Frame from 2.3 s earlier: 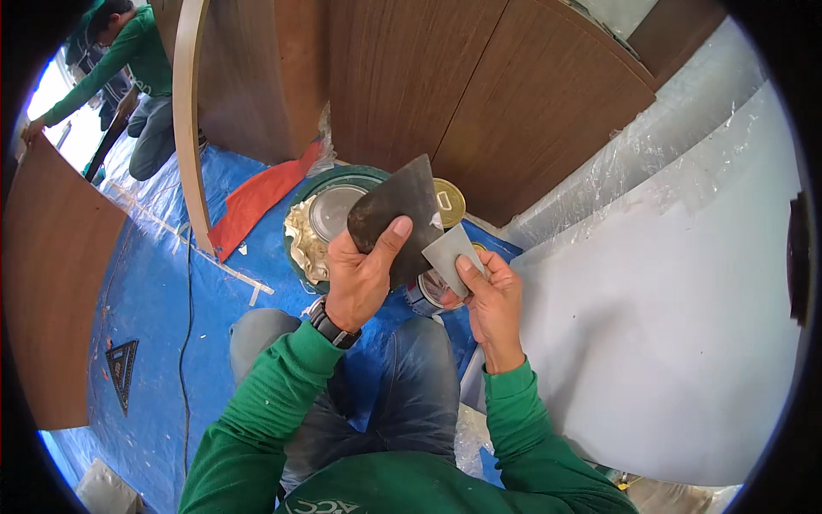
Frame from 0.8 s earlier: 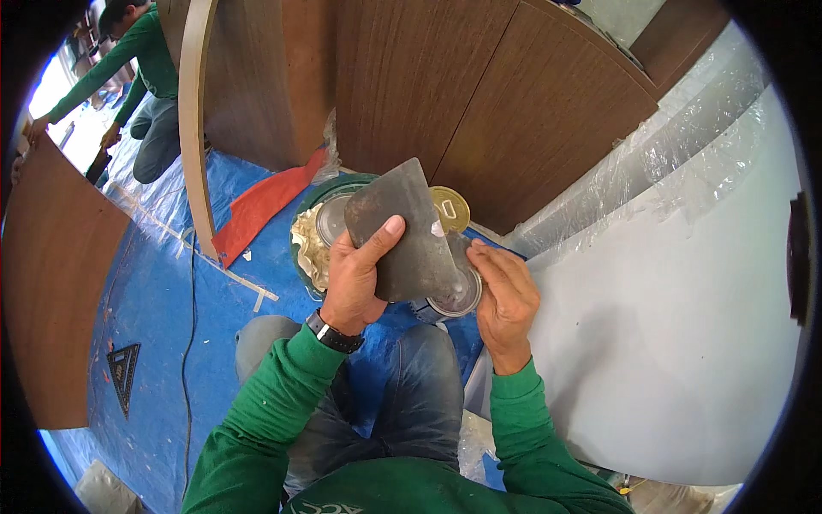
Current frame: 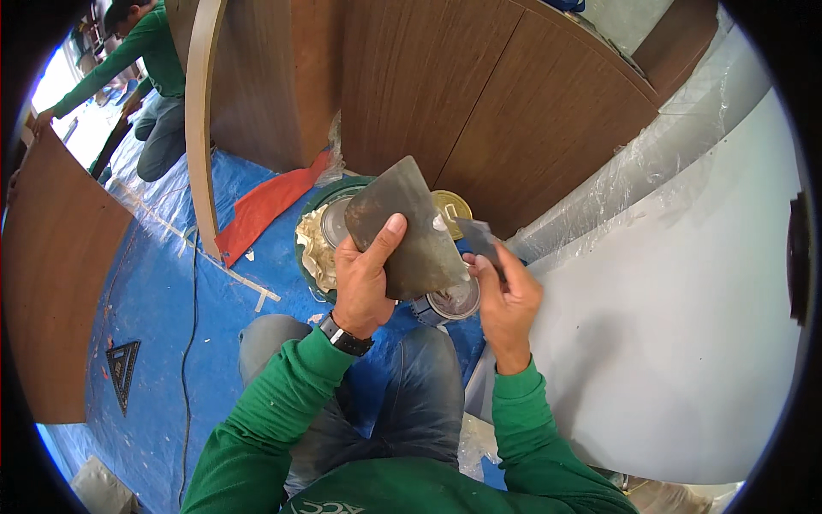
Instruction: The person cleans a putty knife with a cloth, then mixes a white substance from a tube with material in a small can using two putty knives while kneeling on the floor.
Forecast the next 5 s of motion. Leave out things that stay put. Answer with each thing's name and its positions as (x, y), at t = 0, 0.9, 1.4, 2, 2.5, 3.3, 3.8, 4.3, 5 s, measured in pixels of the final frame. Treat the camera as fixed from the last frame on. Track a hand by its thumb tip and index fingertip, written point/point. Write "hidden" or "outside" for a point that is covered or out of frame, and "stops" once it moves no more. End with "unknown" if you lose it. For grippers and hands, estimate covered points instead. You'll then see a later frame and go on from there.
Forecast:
large dark metal putty scraper: (406, 231) (400, 230) (405, 230) (412, 234) (414, 245) (425, 243) (403, 231) (402, 231) (396, 224)
small gray putty scraper: (478, 242) (459, 255) (493, 260) (491, 257) (482, 282) (482, 264) (482, 253) (477, 259) (467, 257)
left hand: (397, 219)/(404, 207) (393, 221)/(396, 206) (392, 217)/(400, 206) (396, 221)/(405, 209) (404, 223)/(418, 226) (408, 224)/(420, 217) (386, 212)/(405, 208) (386, 212)/(406, 208) (374, 200)/(391, 198)
right hand: (483, 264)/(484, 238) (468, 278)/(459, 248) (503, 266)/(494, 240) (499, 258)/(477, 246) (481, 273)/(459, 277) (471, 262)/(463, 267) (491, 267)/(504, 256) (488, 269)/(502, 261) (490, 263)/(490, 255)

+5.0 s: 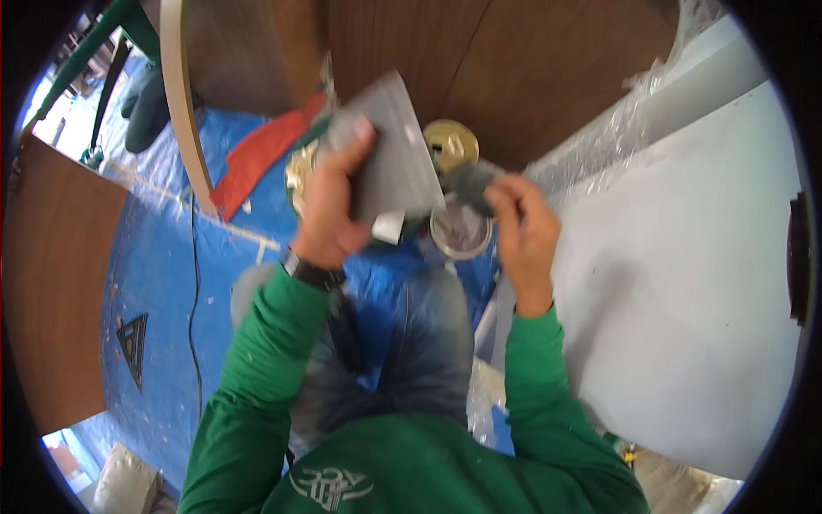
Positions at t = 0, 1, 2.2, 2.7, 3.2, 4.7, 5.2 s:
large dark metal putty scraper: (388, 152) (270, 137) (270, 137) (283, 131) (276, 127) (263, 142) (261, 147)
small gray putty scraper: (473, 188) (514, 241) hidden hidden hidden (471, 254) (501, 272)
round silver can lid: (339, 159) (339, 159) (344, 161) (350, 127) (472, 193) (456, 224) (460, 229)
left hand: (361, 126)/(382, 124) (245, 116)/(256, 120) (231, 139)/(245, 129) (243, 132)/(257, 124) (236, 129)/(250, 123) (242, 120)/(252, 123) (244, 118)/(254, 122)
right hand: (499, 195)/(499, 186) (511, 209)/(503, 218) (361, 192)/(366, 193) (378, 162)/(380, 157) (479, 223)/(483, 218) (454, 241)/(473, 221) (500, 235)/(489, 248)

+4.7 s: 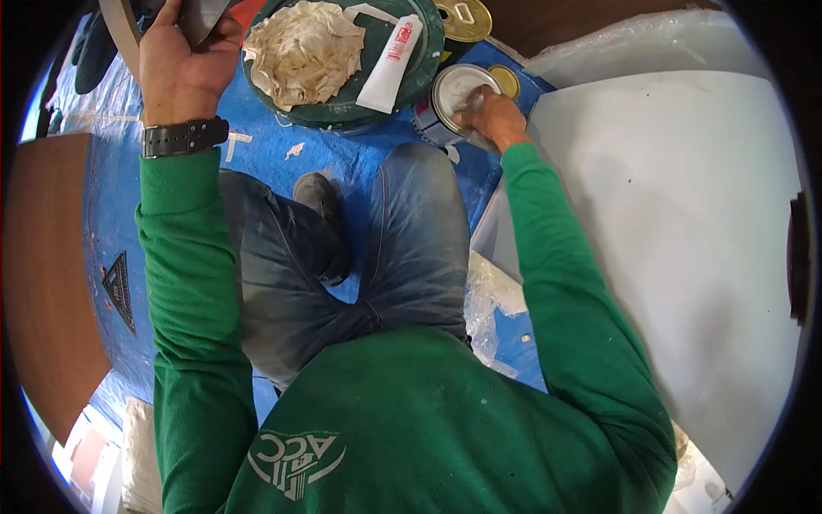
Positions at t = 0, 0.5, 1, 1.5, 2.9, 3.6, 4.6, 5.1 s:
large dark metal putty scraper: (203, 18) (201, 24) (249, 22) (307, 17) (386, 20) (396, 26) (393, 30) (413, 76)
small gray putty scraper: (478, 134) (514, 157) (494, 162) (406, 108) (569, 90) (499, 64) (556, 66) (495, 33)
round silver can lid: (464, 95) (488, 91) stops
white tube with red print: (390, 63) (390, 63) (390, 63) (390, 60) (314, 93) (324, 109) (287, 111) outside
left hand: (175, 3)/(187, 1) outside outside outside outside (407, 10)/outside outside (428, 37)/(410, 46)
right hand: (457, 117)/(480, 96) (515, 115)/(501, 129) (484, 122)/(483, 133) (376, 55)/(408, 65) (550, 96)/(557, 72) (497, 107)/(485, 67) (572, 92)/(564, 72) (523, 84)/(515, 36)

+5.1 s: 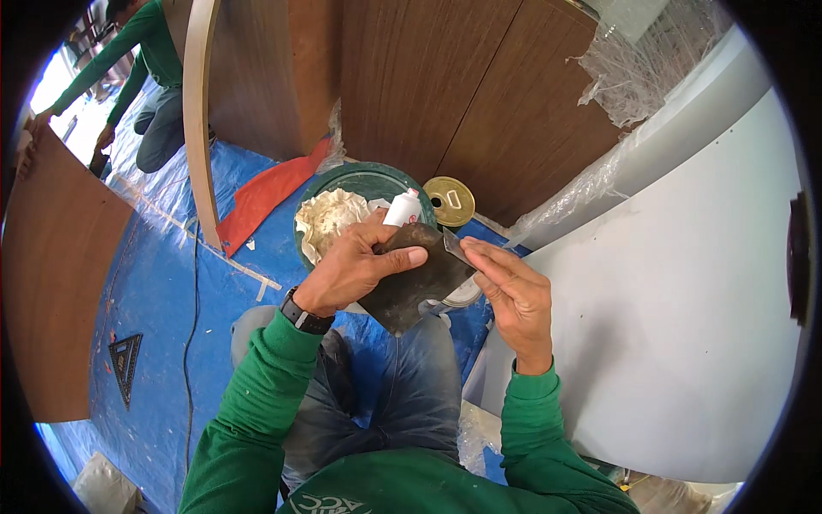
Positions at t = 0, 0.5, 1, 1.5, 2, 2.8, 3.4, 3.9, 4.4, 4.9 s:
large dark metal putty scraper: (414, 275) (416, 273) (439, 280) (404, 232) (397, 225) (398, 222) (410, 230) (417, 239) (408, 232) (405, 229)
small gray putty scraper: (459, 248) (467, 247) (520, 237) (519, 253) (453, 272) (453, 290) (477, 258) (473, 271) (487, 262) (476, 267)
white tube with red print: (401, 213) (402, 209) (420, 236) (387, 299) (402, 297) (401, 298) (403, 303) (404, 311) (395, 304) (396, 304)
left hand: (422, 253)/(412, 254) (419, 257)/(426, 241) (438, 293)/(428, 269) (402, 209)/(408, 201) (389, 209)/(388, 196) (388, 206)/(390, 195) (402, 212)/(403, 193) (407, 215)/(414, 205) (399, 208)/(405, 195) (395, 209)/(401, 196)
right hand: (475, 277)/(468, 250) (491, 270)/(479, 251) (536, 248)/(538, 232) (533, 261)/(538, 244) (456, 294)/(457, 264) (466, 285)/(455, 266) (490, 266)/(489, 250) (478, 275)/(479, 262) (492, 272)/(501, 259) (478, 277)/(485, 269)

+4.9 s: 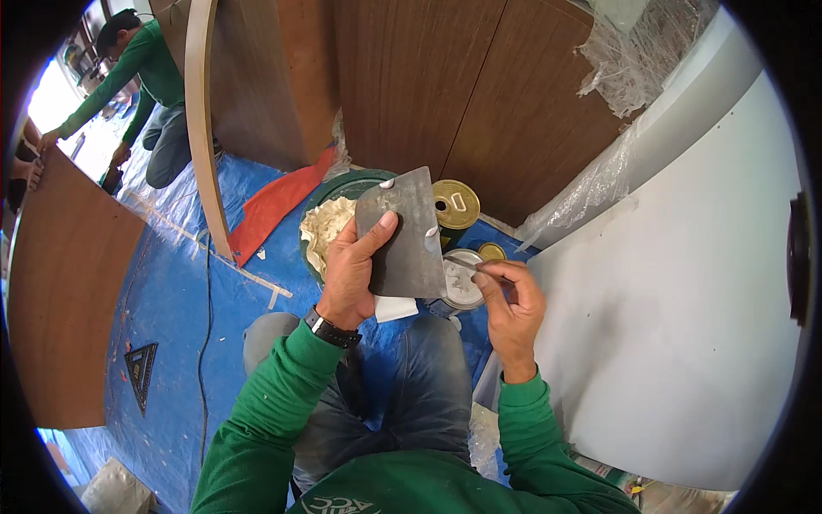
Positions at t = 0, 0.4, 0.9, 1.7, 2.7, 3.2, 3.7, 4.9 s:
large dark metal putty scraper: (402, 234) (400, 234) (413, 247) (448, 262) (439, 265) (437, 267) (435, 266) (433, 253)
small gray putty scraper: (475, 269) (482, 270) (512, 244) (529, 245) (502, 244) (499, 244) (494, 242) (490, 232)
white tube with red print: (396, 307) (391, 306) (389, 312) (411, 244) (413, 247) (414, 249) (411, 246) (406, 237)
left hand: (390, 214)/(398, 201) (387, 213)/(395, 204) (405, 233)/(409, 210) (419, 276)/(435, 258) (416, 266)/(427, 253) (414, 266)/(422, 254) (414, 262)/(413, 255) (410, 254)/(422, 242)
right hand: (478, 279)/(485, 270) (487, 279)/(493, 264) (519, 257)/(528, 242) (527, 241)/(539, 237) (501, 242)/(508, 239) (502, 233)/(502, 229) (497, 233)/(496, 226) (501, 227)/(494, 215)

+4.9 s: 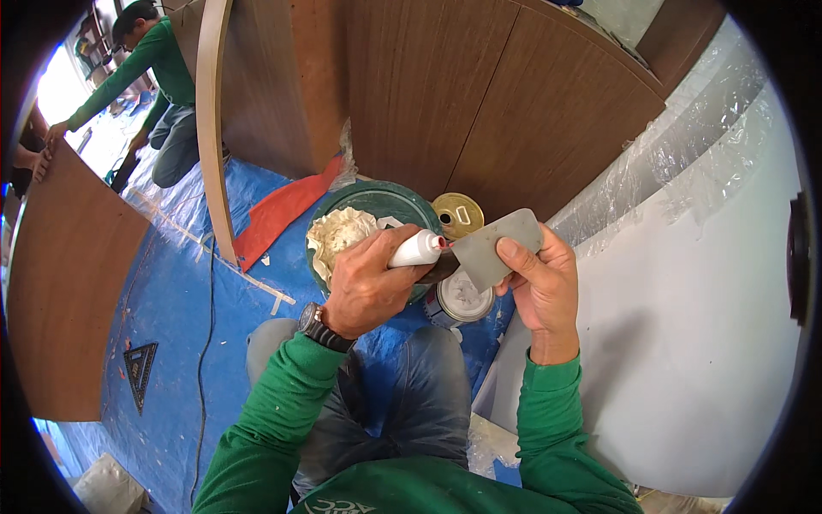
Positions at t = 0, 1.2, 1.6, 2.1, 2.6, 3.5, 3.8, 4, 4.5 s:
large dark metal putty scraper: (441, 267) (444, 279) (443, 267) (402, 252) (390, 241) (347, 253) (339, 265) (321, 282) (376, 273)
small gray putty scraper: (497, 249) (493, 250) (496, 245) (523, 245) (517, 254) (486, 352) (445, 357) (429, 352) (451, 358)
white tube with red print: (415, 251) (422, 260) (416, 250) (383, 313) (384, 311) (341, 290) (332, 323) (314, 343) (356, 321)
small black tube cap: hidden hidden hidden hidden hidden (450, 333) (450, 333) (448, 333) (466, 334)
left hand: (418, 268)/(431, 257) (425, 280)/(435, 268) (424, 272)/(433, 261) (397, 232)/(406, 220) (373, 217)/(391, 209) (335, 216)/(355, 212) (325, 235)/(336, 230) (311, 253)/(317, 247) (365, 255)/(377, 243)
right hand: (508, 244)/(501, 232) (504, 242)/(495, 232) (508, 237)/(498, 227) (532, 241)/(530, 231) (524, 261)/(531, 236) (485, 337)/(480, 336) (446, 345)/(453, 340) (437, 340)/(451, 334) (462, 341)/(469, 332)

